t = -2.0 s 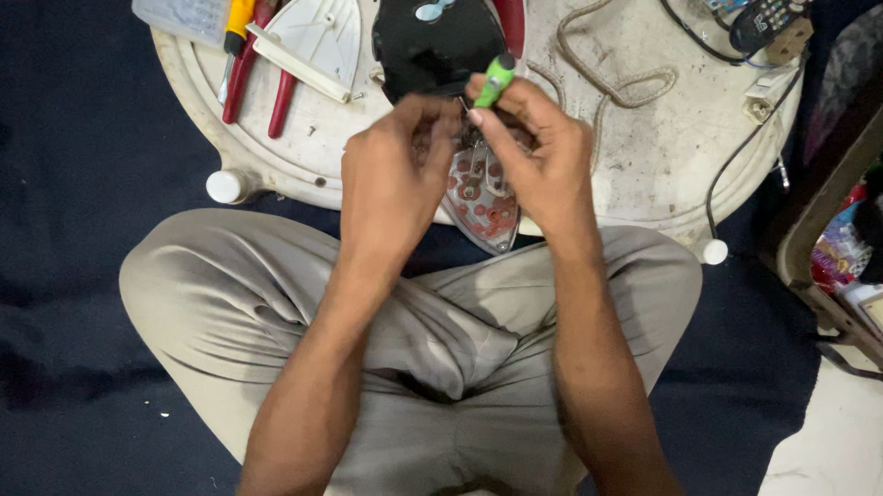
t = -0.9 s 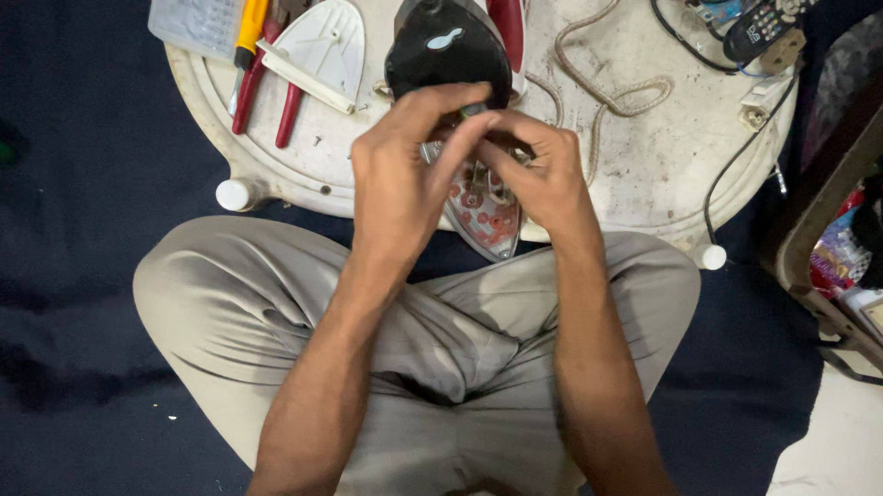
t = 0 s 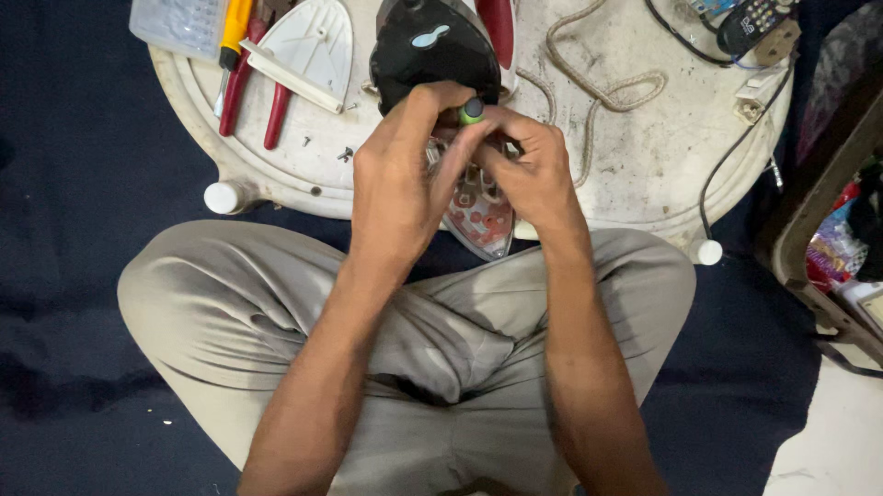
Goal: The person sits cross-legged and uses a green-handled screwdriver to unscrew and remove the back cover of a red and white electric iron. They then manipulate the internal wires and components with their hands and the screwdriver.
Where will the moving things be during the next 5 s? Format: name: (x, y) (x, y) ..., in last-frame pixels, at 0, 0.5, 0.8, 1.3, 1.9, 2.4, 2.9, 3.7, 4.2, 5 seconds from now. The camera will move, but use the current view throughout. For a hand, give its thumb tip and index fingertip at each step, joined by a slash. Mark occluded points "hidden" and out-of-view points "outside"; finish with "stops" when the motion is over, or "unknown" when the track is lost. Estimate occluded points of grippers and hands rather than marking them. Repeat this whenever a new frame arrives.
green-handled screwdriver: (472, 113) (455, 98) (466, 98) (462, 93) (458, 97) (448, 93) (452, 99) (463, 100) (467, 114) (491, 126)
left hand: (481, 127)/(459, 92) (453, 113)/(448, 70) (468, 115)/(451, 79) (463, 107)/(465, 68) (471, 110)/(468, 60) (451, 93)/(459, 60) (468, 109)/(446, 81) (475, 114)/(473, 64) (483, 121)/(461, 86) (493, 136)/(495, 95)
right hand: (475, 146)/(471, 122) (458, 141)/(453, 107) (469, 135)/(471, 105) (465, 132)/(467, 106) (467, 135)/(460, 112) (501, 131)/(495, 114) (480, 151)/(473, 130) (473, 142)/(473, 114) (465, 145)/(476, 121) (480, 150)/(488, 108)

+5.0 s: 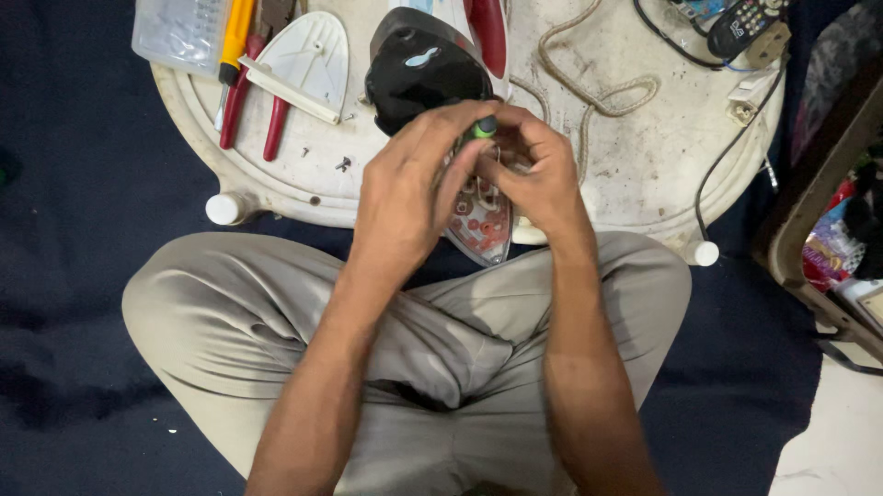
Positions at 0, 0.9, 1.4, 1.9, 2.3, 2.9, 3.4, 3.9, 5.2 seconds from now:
green-handled screwdriver: (483, 131) (439, 114) (441, 107) (474, 122) (466, 133) (459, 130) (463, 132) (463, 131) (477, 144)
left hand: (483, 141)/(483, 102) (439, 116)/(437, 78) (459, 114)/(437, 86) (478, 135)/(478, 96) (473, 144)/(463, 111) (477, 140)/(452, 119) (476, 141)/(454, 119) (482, 143)/(457, 121) (485, 159)/(477, 118)
right hand: (474, 155)/(481, 114) (453, 142)/(447, 115) (456, 151)/(454, 121) (472, 154)/(470, 136) (465, 157)/(457, 141) (468, 153)/(469, 125) (474, 157)/(470, 132) (477, 154)/(489, 128) (476, 160)/(485, 135)

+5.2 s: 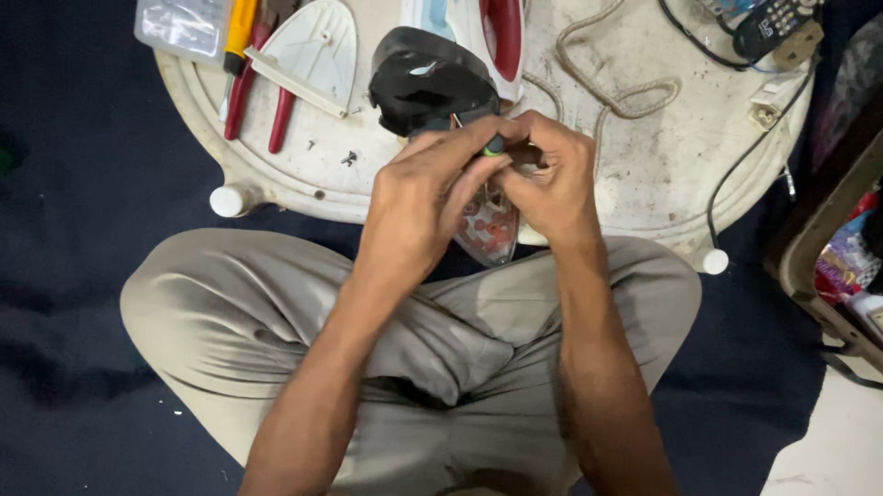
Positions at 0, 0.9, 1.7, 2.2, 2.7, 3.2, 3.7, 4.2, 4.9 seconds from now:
green-handled screwdriver: (493, 149) (476, 134) hidden hidden hidden hidden hidden hidden hidden
metal iron soleplate: (486, 216) (486, 221) (499, 241) (496, 241) (499, 248) (494, 223) (494, 226) (496, 229) (506, 235)
left hand: (500, 165)/(493, 121) (487, 145)/(495, 98) (491, 179)/(489, 171) (478, 191)/(474, 177) (478, 225)/(489, 175) (478, 182)/(476, 170) (468, 186)/(480, 169) (471, 185)/(487, 161) (473, 174)/(471, 162)
right hand: (488, 160)/(500, 134) (476, 148)/(482, 133) (487, 160)/(503, 125) (495, 175)/(497, 137) (494, 167)/(503, 133) (495, 181)/(492, 129) (492, 179)/(493, 130) (485, 174)/(484, 147) (482, 176)/(489, 156)

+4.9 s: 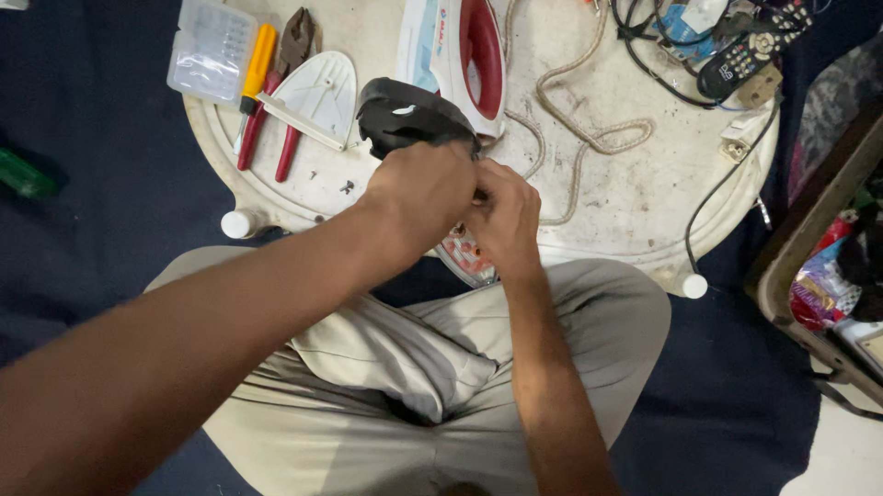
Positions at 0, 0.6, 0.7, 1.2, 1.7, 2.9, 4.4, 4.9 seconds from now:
left hand: (448, 196)/(447, 185) (428, 213)/(417, 208) (429, 208)/(426, 204) (431, 208)/(425, 205) (435, 207)/(432, 204) (464, 194)/(445, 176) (438, 197)/(435, 195) (445, 191)/(439, 191)
right hand: (458, 197)/(463, 179) (462, 199)/(461, 175) (451, 199)/(466, 166) (447, 198)/(466, 159) (448, 205)/(467, 164) (449, 198)/(467, 166) (442, 197)/(466, 157) (455, 187)/(468, 167)

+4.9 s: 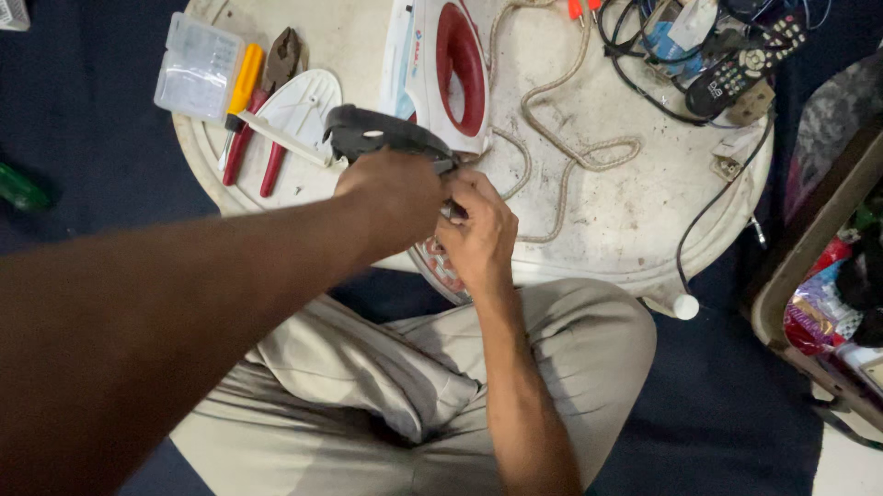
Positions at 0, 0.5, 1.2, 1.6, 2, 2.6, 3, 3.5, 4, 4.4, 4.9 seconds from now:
black plastic iron cover: (386, 135) (390, 124) (392, 130) (389, 122) (390, 128) (396, 122) (386, 125) (396, 117) stops
left hand: (421, 210)/(416, 209) (402, 218)/(393, 198) (410, 221)/(414, 207) (398, 205)/(396, 189) (385, 218)/(377, 218) (402, 198)/(390, 180) (407, 215)/(402, 210) (401, 198)/(387, 192) (401, 215)/(392, 211) (414, 199)/(414, 195) (387, 191)/(373, 179)
right hand: (432, 205)/(445, 186) (432, 205)/(444, 188) (421, 209)/(445, 179) (430, 202)/(443, 191) (419, 204)/(442, 179) (435, 202)/(446, 191) (414, 218)/(442, 172) (434, 205)/(444, 189) (420, 223)/(448, 178) (423, 206)/(441, 184) (426, 199)/(440, 189)

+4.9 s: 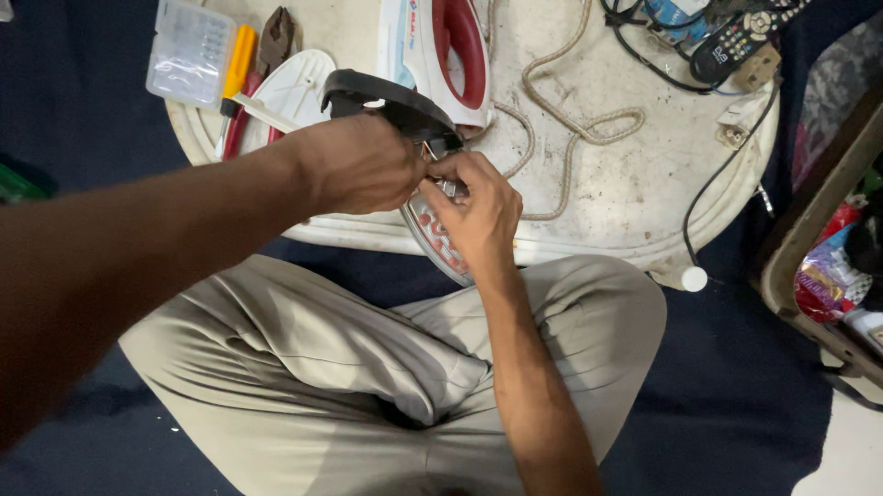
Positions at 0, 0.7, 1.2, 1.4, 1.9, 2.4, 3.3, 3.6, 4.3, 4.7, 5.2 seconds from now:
green-handled screwdriver: hidden hidden hidden hidden (387, 136) (389, 124) (422, 162) (421, 162) (462, 131) (469, 131) (473, 127)
metal iron soleplate: (435, 229) (430, 224) (433, 232) (432, 235) (436, 221) (431, 224) (442, 242) (441, 241) (441, 231) (428, 214) (424, 193)
black plastic iron cover: (386, 102) (385, 100) (394, 101) (388, 95) (357, 91) (353, 121) stops
left hand: (382, 174)/(367, 162) (362, 190)/(397, 184) (394, 180)/(393, 177) (410, 172)/(404, 174) (401, 147)/(393, 107) (414, 130)/(381, 102) (436, 166)/(411, 153) (444, 168)/(417, 144) (438, 152)/(430, 125) (380, 185)/(381, 177) (449, 233)/(437, 203)
right hand: (422, 180)/(435, 170) (418, 180)/(432, 163) (418, 183)/(435, 167) (424, 181)/(438, 163) (447, 156)/(442, 147) (438, 164)/(434, 148) (457, 189)/(443, 176) (449, 188)/(443, 169) (451, 164)/(447, 155) (437, 144)/(448, 147) (441, 134)/(456, 138)

